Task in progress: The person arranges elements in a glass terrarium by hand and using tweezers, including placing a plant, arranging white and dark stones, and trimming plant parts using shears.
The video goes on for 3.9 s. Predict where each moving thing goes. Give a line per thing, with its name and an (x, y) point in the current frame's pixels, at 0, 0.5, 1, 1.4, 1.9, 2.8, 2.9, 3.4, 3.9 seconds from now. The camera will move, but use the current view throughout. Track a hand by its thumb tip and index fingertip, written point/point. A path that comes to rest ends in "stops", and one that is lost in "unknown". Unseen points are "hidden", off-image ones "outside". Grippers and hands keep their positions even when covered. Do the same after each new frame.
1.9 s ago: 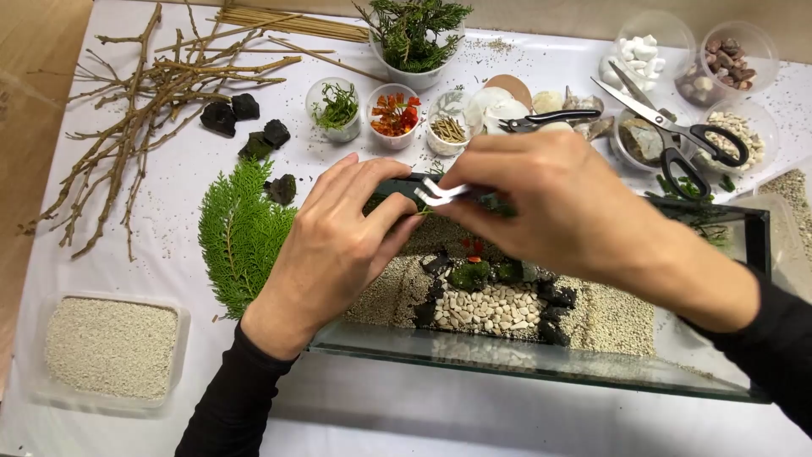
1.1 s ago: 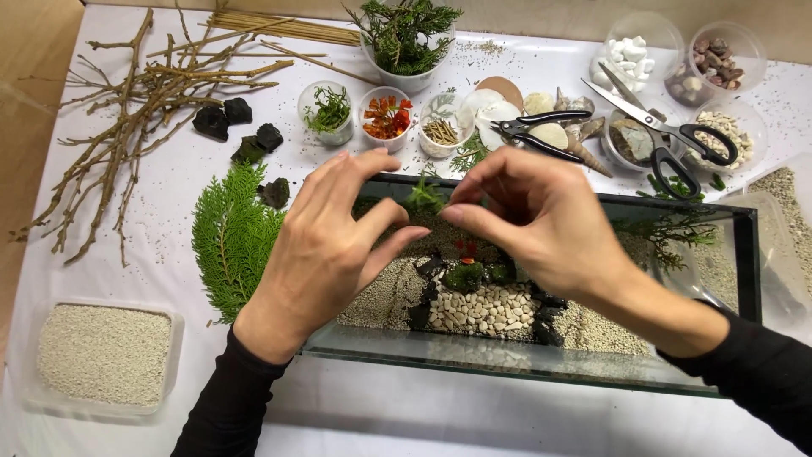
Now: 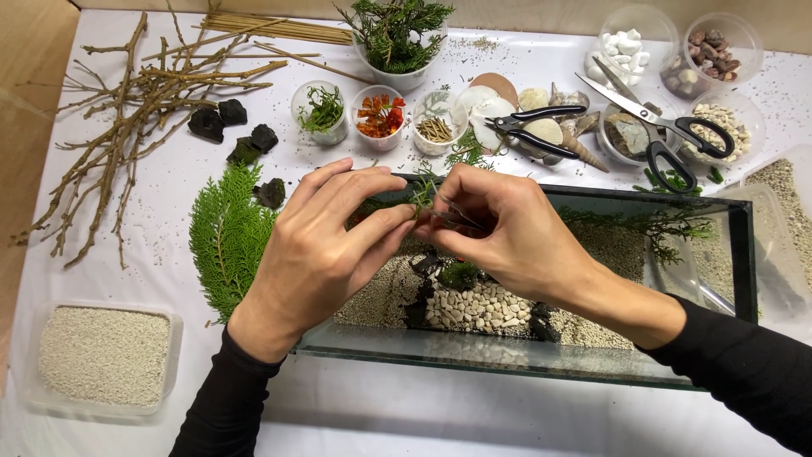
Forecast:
curved metal tweezers: (464, 217) (469, 212) (484, 216) (465, 211) (475, 223) (476, 220) (476, 222) (475, 221) (467, 207)
left hand: (409, 218)/(405, 210) (399, 207)/(396, 199) (401, 211)/(398, 203) (402, 211)/(401, 200) (402, 210)/(400, 202) (409, 216)/(399, 193) (401, 209)/(397, 198) (396, 210)/(394, 203) (395, 213)/(388, 186)
right hand: (423, 236)/(439, 224) (473, 236)/(447, 209) (479, 232)/(466, 209) (470, 219)/(461, 209) (458, 236)/(450, 216) (457, 227)/(445, 211) (453, 229)/(444, 216) (451, 228)/(441, 212) (467, 211)/(457, 201)

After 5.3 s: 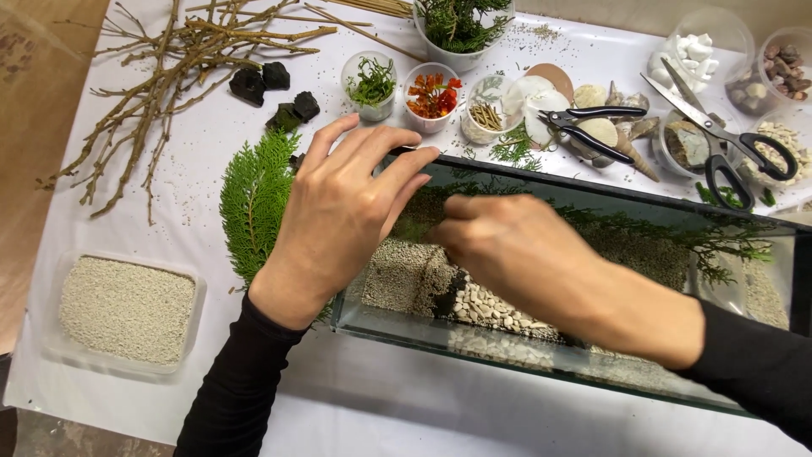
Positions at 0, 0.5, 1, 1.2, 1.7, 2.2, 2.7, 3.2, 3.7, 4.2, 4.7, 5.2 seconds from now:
small green plant sprig: (414, 230) hidden hidden hidden hidden (465, 216) (469, 201) (472, 201) (477, 194) (483, 192) (478, 183) (448, 154)
curved metal tweezers: hidden hidden hidden hidden hidden (536, 224) (537, 205) (508, 217) (523, 219) (626, 96) hidden hidden
black-handled cutting shears: (585, 124) (585, 124) (585, 124) (585, 124) (585, 124) (585, 124) (585, 124) (585, 124) (585, 124) (585, 124) (585, 119) (610, 162)
left hand: (425, 175)/(431, 151) (425, 175)/(432, 149) (426, 173)/(430, 149) (425, 173)/(432, 148) (426, 170)/(432, 147) (469, 207)/(451, 173) (462, 201)/(461, 189) (464, 209)/(460, 188) (457, 201)/(461, 184) (463, 199)/(460, 190) (461, 195)/(456, 185) (436, 172)/(433, 158)
right hand: (447, 237)/(432, 238) (470, 234)/(468, 234) (436, 242)/(429, 244) (428, 245)/(420, 245) (429, 244)/(441, 256) (522, 233)/(513, 213) (537, 223)/(532, 196) (498, 225)/(495, 197) (519, 208)/(512, 197) (630, 111)/(609, 96) (579, 156)/(592, 113) (595, 189)/(575, 157)

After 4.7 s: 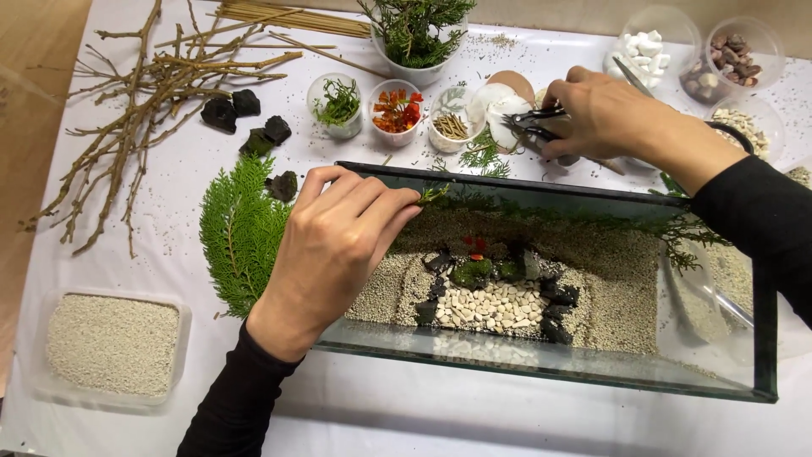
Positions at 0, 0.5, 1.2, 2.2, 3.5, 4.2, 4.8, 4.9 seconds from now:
small green plant sprig: (434, 194) (401, 169) (404, 171) (408, 171) (411, 177) (422, 185) stops
curved metal tweezers: hidden hidden (479, 214) (480, 212) (616, 106) hidden hidden hidden
black-handled cutting shears: (546, 122) (552, 165) (457, 223) (459, 221) (573, 131) (548, 106) stops
left hand: (419, 207)/(413, 198) (392, 188)/(387, 175) (399, 195)/(391, 179) (400, 195)/(392, 180) (402, 197)/(396, 183) stops
right hand: (543, 158)/(553, 116) (540, 193)/(523, 163) (448, 242)/(455, 233) (449, 240)/(455, 226) (564, 156)/(567, 157) (538, 139)/(559, 96) (526, 140)/(564, 101) (523, 137)/(556, 90)

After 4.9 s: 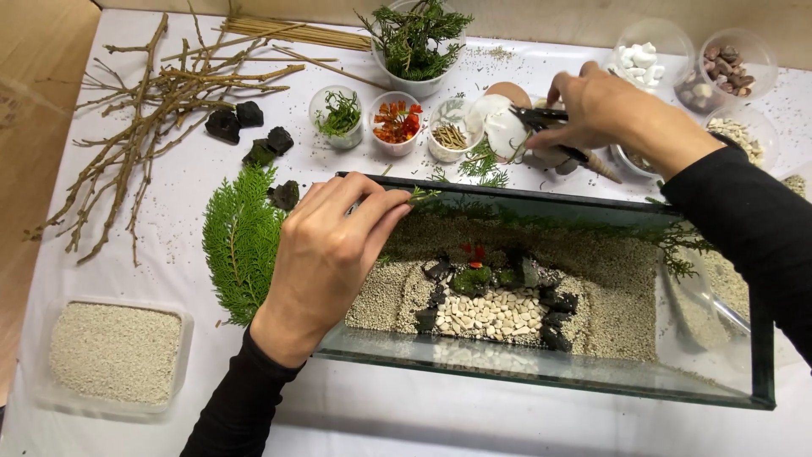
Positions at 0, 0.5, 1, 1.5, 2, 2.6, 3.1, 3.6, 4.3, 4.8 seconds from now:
curved metal tweezers: hidden hidden (473, 218) (462, 209) (456, 205) hidden hidden hidden hidden hidden
left hand: (406, 208)/(402, 195) (404, 210)/(400, 200) (398, 209)/(407, 185) (399, 210)/(408, 183) (403, 210)/(408, 181) (381, 197)/(386, 167) (380, 195)/(387, 175) stops
right hand: (523, 146)/(555, 99) (530, 185)/(501, 159) (475, 228)/(459, 200) (461, 214)/(452, 200) (465, 211)/(458, 199) (412, 271)/(411, 273) (401, 270)/(403, 268) (396, 270)/(400, 269) stops

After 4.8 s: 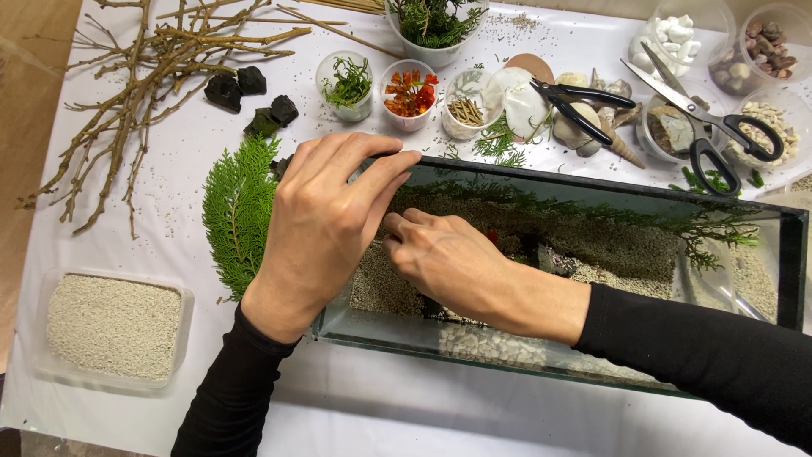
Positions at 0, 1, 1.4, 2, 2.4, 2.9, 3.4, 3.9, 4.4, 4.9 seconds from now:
curved metal tweezers: hidden hidden hidden hidden hidden hidden hidden hidden (453, 231) (422, 255)
right hand: (405, 248)/(410, 253) (419, 246)/(422, 256) (415, 252)/(421, 266) (408, 249)/(417, 261) (408, 249)/(415, 258) (413, 250)/(415, 263) (412, 253)/(418, 263) (416, 236)/(419, 252) (492, 218)/(490, 238) (431, 247)/(450, 256)

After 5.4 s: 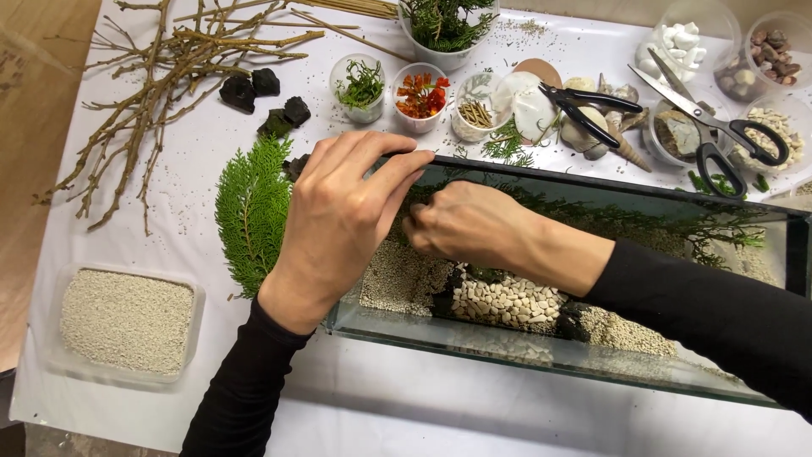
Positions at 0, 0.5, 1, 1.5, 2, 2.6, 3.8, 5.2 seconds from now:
small green plant sprig: hidden hidden (468, 197) (480, 198) (482, 199) (464, 190) (485, 207) hidden
curved metal tweezers: (459, 235) (487, 214) (520, 189) (534, 188) (538, 192) (542, 215) (535, 213) hidden
left hand: (416, 173)/(426, 150) (416, 171)/(425, 152) (437, 184)/(430, 165) (470, 227)/(460, 207) (465, 224)/(462, 210) (458, 210)/(450, 202) (454, 207)/(456, 199) (414, 181)/(422, 142)
right hand: (434, 226)/(425, 222) (427, 219)/(417, 223) (470, 222)/(474, 222) (479, 221)/(478, 215) (480, 221)/(474, 212) (550, 239)/(534, 215) (525, 217)/(507, 203) (426, 254)/(425, 259)

